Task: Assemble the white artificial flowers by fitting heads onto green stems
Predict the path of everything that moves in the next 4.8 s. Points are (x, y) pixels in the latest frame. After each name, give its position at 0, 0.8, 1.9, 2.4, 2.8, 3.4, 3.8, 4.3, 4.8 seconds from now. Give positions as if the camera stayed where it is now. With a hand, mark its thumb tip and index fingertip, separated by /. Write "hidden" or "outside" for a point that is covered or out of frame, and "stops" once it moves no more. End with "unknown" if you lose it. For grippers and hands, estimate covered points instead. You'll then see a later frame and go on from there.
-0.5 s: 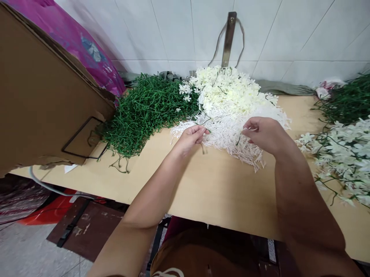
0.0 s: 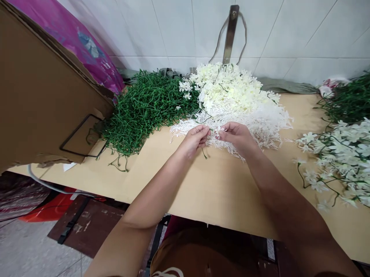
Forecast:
thin green branched stem: (204, 148) (206, 149) (206, 148) (208, 149) (209, 150) (211, 150) (212, 150) (213, 132) (207, 142)
small white flower head: (218, 133) (215, 134) (217, 136) (218, 137) (219, 139) (220, 140) (219, 141) (223, 134) (217, 149)
left hand: (212, 126)/(207, 135) (212, 128)/(208, 137) (217, 130)/(209, 140) (218, 132)/(211, 142) (220, 134)/(211, 144) (220, 136)/(212, 146) (221, 136)/(212, 145) (208, 121)/(212, 137) (206, 131)/(209, 129)
right hand: (216, 133)/(222, 133) (215, 132)/(219, 134) (213, 137)/(218, 137) (213, 139)/(219, 138) (214, 144)/(220, 140) (216, 146)/(221, 141) (213, 145)/(220, 141) (221, 133)/(222, 132) (219, 149)/(216, 151)

